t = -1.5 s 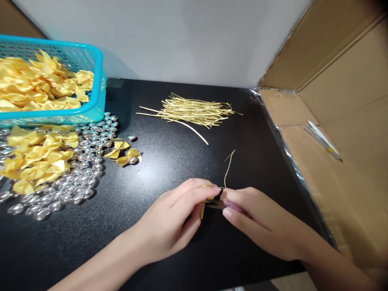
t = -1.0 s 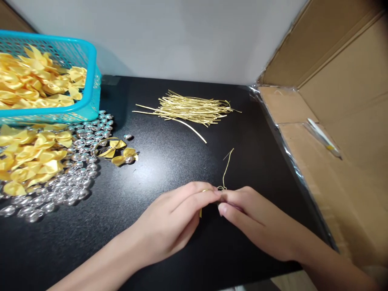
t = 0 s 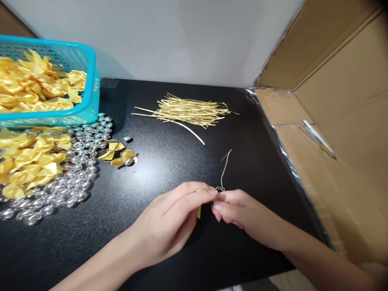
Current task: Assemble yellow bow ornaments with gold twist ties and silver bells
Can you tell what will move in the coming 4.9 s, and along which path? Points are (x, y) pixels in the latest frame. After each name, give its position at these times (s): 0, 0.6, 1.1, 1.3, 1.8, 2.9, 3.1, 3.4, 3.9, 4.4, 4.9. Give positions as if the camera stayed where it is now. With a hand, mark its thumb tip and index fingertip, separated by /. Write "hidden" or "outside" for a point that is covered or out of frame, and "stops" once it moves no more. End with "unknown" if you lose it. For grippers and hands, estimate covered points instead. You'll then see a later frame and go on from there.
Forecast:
yellow bow ornament with silver bell and gold loop: (199, 209) (194, 196) (203, 205) (202, 202) (206, 203) (209, 205) (203, 194) (207, 199) stops
pink thread snips: (216, 204) (254, 178) (246, 182) (248, 182) (249, 181) (251, 191) (249, 189) (249, 190) (243, 185) (235, 191) (247, 191)
left hand: (192, 207)/(217, 196) (186, 193)/(191, 163) (196, 213)/(209, 182) (195, 204)/(203, 180) (205, 210)/(208, 195) (196, 208)/(193, 219) (193, 198)/(186, 207) (195, 204)/(196, 216) (208, 207)/(206, 204) (203, 200)/(203, 206) (202, 200)/(201, 206)
right hand: (214, 207)/(223, 222) (224, 200)/(247, 192) (208, 205)/(235, 197) (210, 200)/(238, 195) (212, 199)/(239, 194) (211, 204)/(247, 204) (214, 201)/(247, 201) (216, 214)/(243, 203) (211, 199)/(235, 193) (217, 194)/(231, 192) (212, 200)/(241, 207)

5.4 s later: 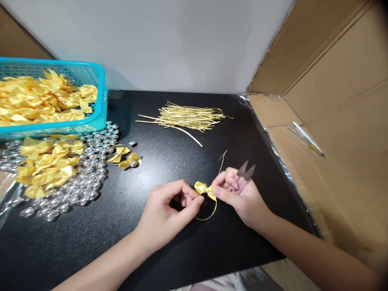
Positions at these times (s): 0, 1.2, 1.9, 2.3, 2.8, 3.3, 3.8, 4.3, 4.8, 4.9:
yellow bow ornament with silver bell and gold loop: (206, 191) (251, 142) stops
pink thread snips: (242, 179) (274, 144) (228, 181) (228, 178) (233, 167) (235, 166) (235, 165) (235, 164) (237, 153) (233, 153)
gold thread with needle: (220, 167) (220, 167) (215, 187) (205, 181) (194, 166) (188, 169) (200, 169) stops
left hand: (201, 198)/(195, 209) (193, 197)/(193, 190) (191, 185)/(188, 190) (180, 172)/(178, 182) (160, 158)/(160, 169) (156, 157)/(152, 155) (189, 167)/(186, 170) (175, 170)/(171, 172) (173, 171)/(169, 174) (174, 172)/(169, 176)
right hand: (211, 188)/(237, 193) (261, 143)/(273, 148) (216, 189)/(213, 179) (217, 182)/(214, 179) (225, 171)/(222, 170) (226, 168)/(224, 169) (225, 167)/(224, 168) (222, 166)/(227, 171) (233, 155)/(229, 148) (234, 153)/(227, 146)

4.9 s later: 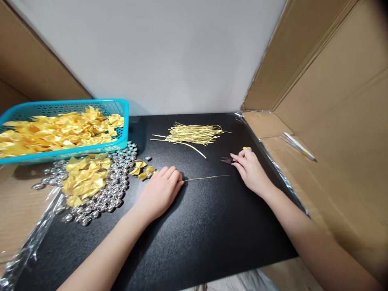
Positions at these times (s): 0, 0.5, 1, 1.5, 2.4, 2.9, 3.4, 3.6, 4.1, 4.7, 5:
pink thread snips: (233, 162) (224, 165) stops
gold thread with needle: (205, 178) (198, 180) (192, 190) (187, 184) (201, 196) (197, 190) (189, 187) (189, 185) (199, 191) (199, 179) (198, 176)
left hand: (183, 181)/(179, 185) (185, 183)/(182, 190) (185, 185)/(184, 196) (169, 175)/(165, 191) (179, 184)/(179, 182) (198, 196)/(202, 194) (182, 185)/(180, 194) (175, 181)/(173, 189) (173, 182)/(172, 190) (181, 192)/(183, 199) (179, 191)/(181, 196)
right hand: (234, 162)/(228, 156) (204, 184)/(199, 170) (193, 184)/(209, 193) (203, 183)/(220, 189) (205, 181)/(222, 189) (196, 186)/(210, 197) (200, 189)/(199, 195) (203, 190)/(204, 194) (214, 193)/(197, 189) (227, 155)/(226, 156) (223, 156)/(221, 152)

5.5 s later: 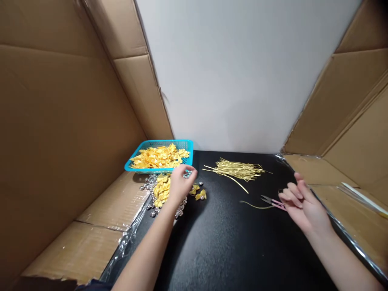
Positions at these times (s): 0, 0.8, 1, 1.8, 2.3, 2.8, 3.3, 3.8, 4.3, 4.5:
gold thread with needle: (267, 208) (268, 210) (263, 207) (260, 202) (261, 202) (263, 206) stops
yellow satin bow: hidden hidden hidden (231, 205) (240, 214) (243, 219) stops
left hand: (196, 173)/(194, 169) (171, 172)/(171, 169) (171, 194)/(175, 189) (227, 208)/(222, 211) (243, 221)/(238, 211) (245, 222)/(244, 224) (244, 222)/(245, 216) stops
right hand: (298, 179)/(294, 175) (276, 189)/(271, 188) (269, 192)/(264, 191) (263, 195)/(255, 195) (252, 225)/(256, 222) (253, 232)/(261, 228) (255, 230)/(265, 228) stops

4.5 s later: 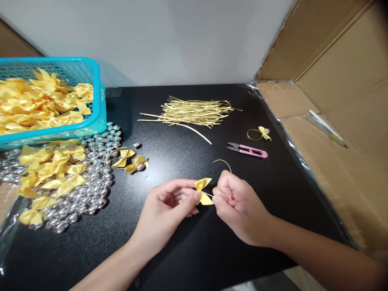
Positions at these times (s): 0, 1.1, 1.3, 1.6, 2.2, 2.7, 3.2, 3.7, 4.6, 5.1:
gold thread with needle: (230, 167) (232, 172) (232, 173) (232, 172) (233, 174) (233, 173) (232, 173) (232, 173) (233, 175) (228, 185)
yellow satin bow: (202, 191) (204, 192) (203, 192) (201, 191) (202, 192) (201, 192) (202, 192) (202, 192) (205, 194) (215, 224)
left hand: (203, 197)/(202, 188) (203, 200)/(207, 198) (204, 201)/(206, 196) (204, 197)/(197, 180) (203, 195)/(203, 192) (201, 193)/(202, 195) (200, 194)/(202, 195) (200, 195)/(202, 195) (196, 200)/(202, 199) (190, 255)/(215, 229)
right hand: (215, 200)/(230, 202) (212, 203)/(224, 211) (211, 202)/(225, 209) (210, 202)/(224, 208) (211, 208)/(224, 216) (211, 208)/(227, 212) (212, 207)/(227, 211) (212, 207)/(227, 211) (214, 207)/(227, 214) (205, 249)/(225, 256)

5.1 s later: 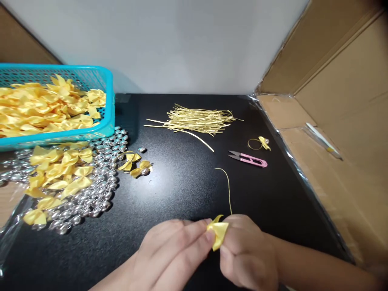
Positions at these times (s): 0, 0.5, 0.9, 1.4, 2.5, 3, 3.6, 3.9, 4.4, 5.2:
gold thread with needle: (229, 192) (227, 191) (223, 192) (220, 186) (221, 195) (227, 186) (233, 201) (245, 209) (232, 201) (215, 201)
yellow satin bow: (216, 230) (217, 228) (212, 227) (202, 241) (204, 228) (194, 198) (181, 183) stops
left hand: (193, 260)/(217, 235) (201, 248)/(217, 233) (196, 242)/(215, 227) (188, 254)/(220, 238) (180, 247)/(212, 230) (194, 197)/(189, 196) (178, 184)/(182, 173) (233, 214)/(249, 228) (203, 163)/(202, 184) (196, 184)/(200, 201)
right hand: (205, 256)/(225, 264) (205, 252)/(221, 260) (218, 270)/(229, 285) (209, 227)/(209, 233) (203, 241)/(220, 251) (216, 204)/(237, 222) (246, 187)/(241, 205) (298, 188)/(285, 216) (262, 182)/(256, 196) (233, 183)/(235, 193)

